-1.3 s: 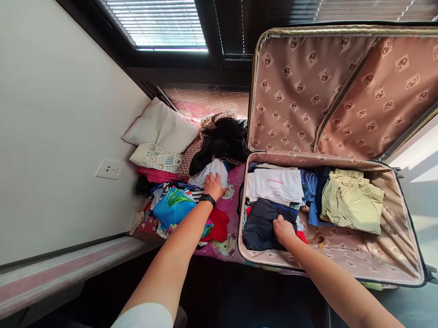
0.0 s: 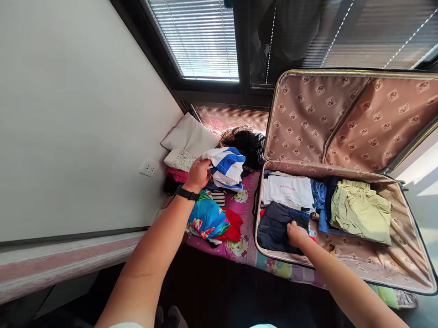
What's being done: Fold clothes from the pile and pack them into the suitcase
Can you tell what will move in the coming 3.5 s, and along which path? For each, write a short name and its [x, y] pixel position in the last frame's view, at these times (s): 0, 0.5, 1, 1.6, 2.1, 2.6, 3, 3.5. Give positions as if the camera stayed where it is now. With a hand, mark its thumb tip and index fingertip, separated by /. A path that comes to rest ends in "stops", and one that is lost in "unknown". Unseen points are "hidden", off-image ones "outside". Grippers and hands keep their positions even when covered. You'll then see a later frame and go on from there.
white shirt with blue trim: [226, 167] [307, 220] [428, 262] outside hidden hidden hidden hidden
left hand: [215, 157]/[217, 155] [269, 155]/[269, 165] [299, 172]/[301, 167] outside/[419, 204] outside unknown
right hand: [291, 241]/[287, 230] [288, 197]/[282, 175] [372, 215]/[345, 204] [426, 222]/[404, 207] outside outside outside unknown

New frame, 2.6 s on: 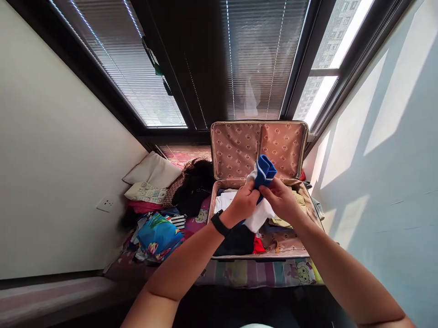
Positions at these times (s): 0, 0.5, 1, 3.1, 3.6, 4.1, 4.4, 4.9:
white shirt with blue trim: [260, 194] [253, 200] [239, 200] [243, 212] [239, 205] [233, 181] [236, 197] [239, 220]
right hand: [260, 187]/[260, 187] [255, 179]/[252, 182] [256, 172]/[242, 166] [237, 189]/[239, 192] [244, 187]/[243, 187] [241, 159]/[240, 157] [248, 198]/[247, 198] [256, 236]/[256, 236]

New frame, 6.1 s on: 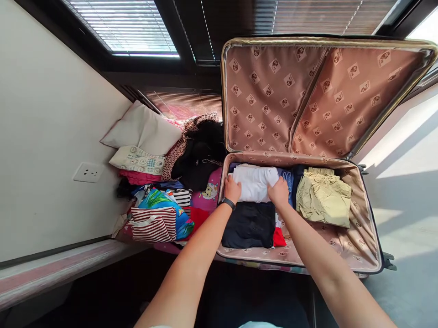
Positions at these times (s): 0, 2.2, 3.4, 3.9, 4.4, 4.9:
dark gray folded garment: [197, 174] [162, 206] [326, 195] [323, 185] [321, 188] [320, 188]
left hand: [241, 182]/[235, 174] [129, 225]/[154, 201] unknown
right hand: [268, 184]/[276, 176] [234, 224]/[232, 209] [338, 205]/[343, 194] [319, 195]/[323, 185] [321, 185]/[328, 177] [328, 178]/[333, 172]

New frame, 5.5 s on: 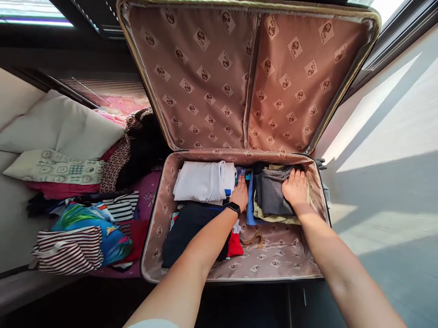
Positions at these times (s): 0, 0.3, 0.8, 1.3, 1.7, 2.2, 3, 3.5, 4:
red and white striped garment: [68, 251] [68, 251] [68, 251] [68, 251] [68, 251] [68, 251] [68, 251] [62, 258] [62, 260]
left hand: [244, 191]/[247, 179] [240, 193]/[242, 180] [241, 197]/[247, 186] [247, 202]/[251, 193] [226, 192]/[218, 175] [126, 178]/[126, 168] [26, 256]/[15, 257] [52, 264]/[58, 264] [51, 265]/[50, 262]
right hand: [287, 182]/[294, 170] [288, 182]/[295, 171] [248, 200]/[245, 191] [242, 207]/[238, 197] [241, 200]/[240, 189] [240, 210]/[239, 201] [88, 265]/[90, 241] [78, 247]/[97, 229] [79, 239]/[91, 235]

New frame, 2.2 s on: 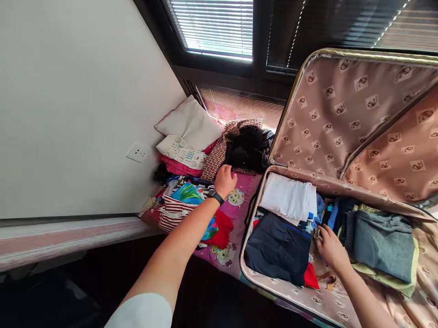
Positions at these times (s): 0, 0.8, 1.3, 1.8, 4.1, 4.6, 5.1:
red and white striped garment: [174, 216] [174, 216] [178, 220] [180, 222] [353, 294] [339, 276] [326, 268]
bright blue tropical print garment: [190, 196] [190, 196] [194, 199] [195, 200] [424, 325] [403, 304] [382, 295]
left hand: [234, 174]/[234, 166] [166, 209]/[157, 207] [171, 221]/[171, 222] [174, 222]/[170, 219] [339, 284]/[350, 288] [335, 268]/[334, 268] [332, 280]/[333, 263]
right hand: [318, 237]/[314, 226] [208, 236]/[209, 216] [190, 216]/[199, 206] [193, 210]/[197, 209] unknown

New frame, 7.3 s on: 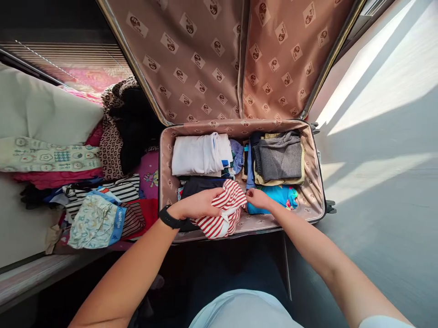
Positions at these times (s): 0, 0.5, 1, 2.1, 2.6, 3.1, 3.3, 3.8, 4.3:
red and white striped garment: [222, 210] [275, 198] stops
pale patterned garment with blue band: [96, 220] [96, 220] [96, 220] [96, 220] [96, 220] [102, 220] [100, 221] [56, 242] [94, 257]
left hand: [223, 215]/[230, 200] [264, 199]/[263, 193] [263, 194]/[257, 185] [267, 209]/[266, 207] [168, 197]/[175, 195] [89, 222]/[81, 223] [82, 226]/[80, 228] [40, 240]/[56, 220] [81, 263]/[114, 228]
right hand: [246, 197]/[246, 196] [285, 192]/[279, 187] [293, 195]/[292, 188] [276, 202]/[277, 195] [252, 211]/[251, 211] [220, 218]/[220, 220] [209, 218]/[211, 221] [191, 237]/[193, 238] [208, 197]/[212, 180]

